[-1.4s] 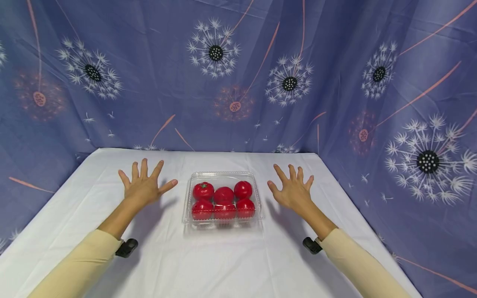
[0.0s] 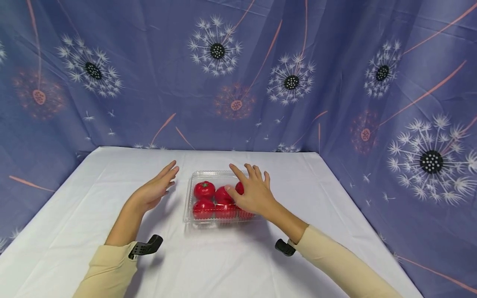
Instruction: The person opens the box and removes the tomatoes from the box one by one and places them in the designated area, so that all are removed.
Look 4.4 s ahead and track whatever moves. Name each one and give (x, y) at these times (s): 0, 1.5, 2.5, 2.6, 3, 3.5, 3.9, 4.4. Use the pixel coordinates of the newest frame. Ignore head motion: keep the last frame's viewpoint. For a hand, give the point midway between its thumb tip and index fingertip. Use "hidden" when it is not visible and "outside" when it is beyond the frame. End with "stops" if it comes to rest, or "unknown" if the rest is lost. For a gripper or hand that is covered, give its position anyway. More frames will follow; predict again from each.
left hand: (175, 165) (185, 189) (186, 190) (186, 189) (186, 190) (188, 193) stops
right hand: (227, 176) (188, 202) (192, 206) stops

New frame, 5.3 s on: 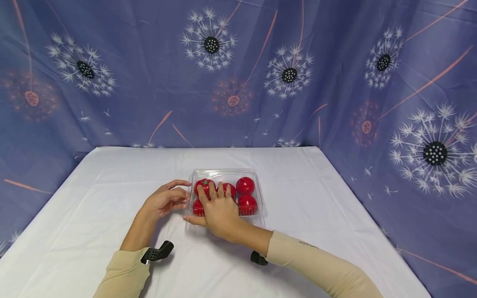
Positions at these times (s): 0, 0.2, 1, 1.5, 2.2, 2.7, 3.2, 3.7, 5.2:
right hand: (190, 204) (191, 204) (191, 205) (193, 206) (193, 207) (193, 204) (193, 205) (196, 206) (252, 158)

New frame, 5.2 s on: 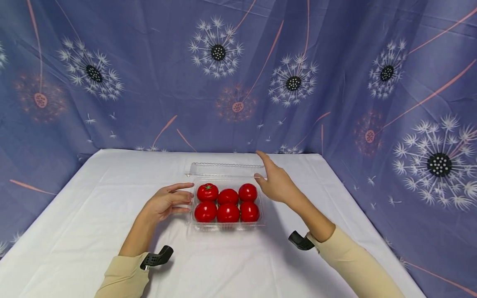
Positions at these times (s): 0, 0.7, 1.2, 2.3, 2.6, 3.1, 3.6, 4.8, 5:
right hand: (256, 164) (265, 159) (263, 160) (258, 164) (257, 168) (257, 171) (257, 171) (248, 165) (240, 166)

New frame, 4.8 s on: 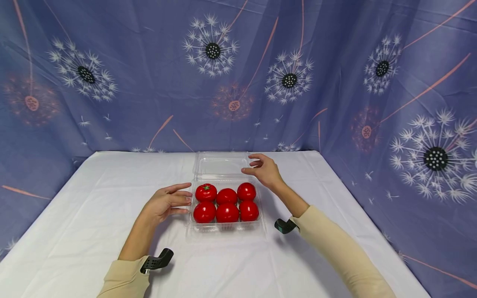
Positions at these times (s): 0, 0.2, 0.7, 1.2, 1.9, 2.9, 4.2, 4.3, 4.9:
right hand: (245, 164) (237, 165) (221, 172) (206, 182) (203, 187) (201, 191) stops

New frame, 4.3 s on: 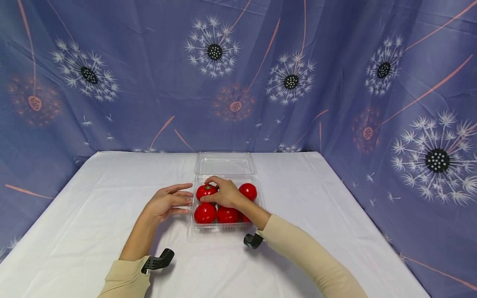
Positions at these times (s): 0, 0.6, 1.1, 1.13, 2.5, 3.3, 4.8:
red tomato with green stem: (207, 194) (207, 193) (207, 193) (207, 193) (216, 179) (237, 175) (274, 175)
right hand: (202, 193) (202, 192) (202, 192) (202, 191) (211, 177) (233, 173) (273, 173)

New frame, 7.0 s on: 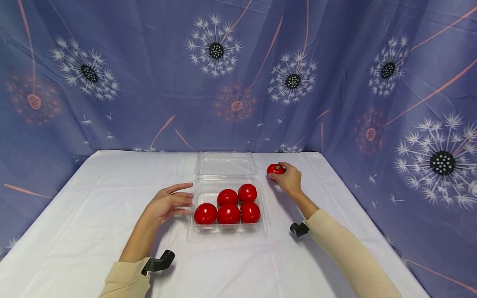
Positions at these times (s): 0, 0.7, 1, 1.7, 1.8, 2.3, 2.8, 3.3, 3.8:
right hand: (276, 169) (276, 170) (276, 170) (276, 170) (276, 170) (277, 169) (274, 165) (256, 167) (238, 179)

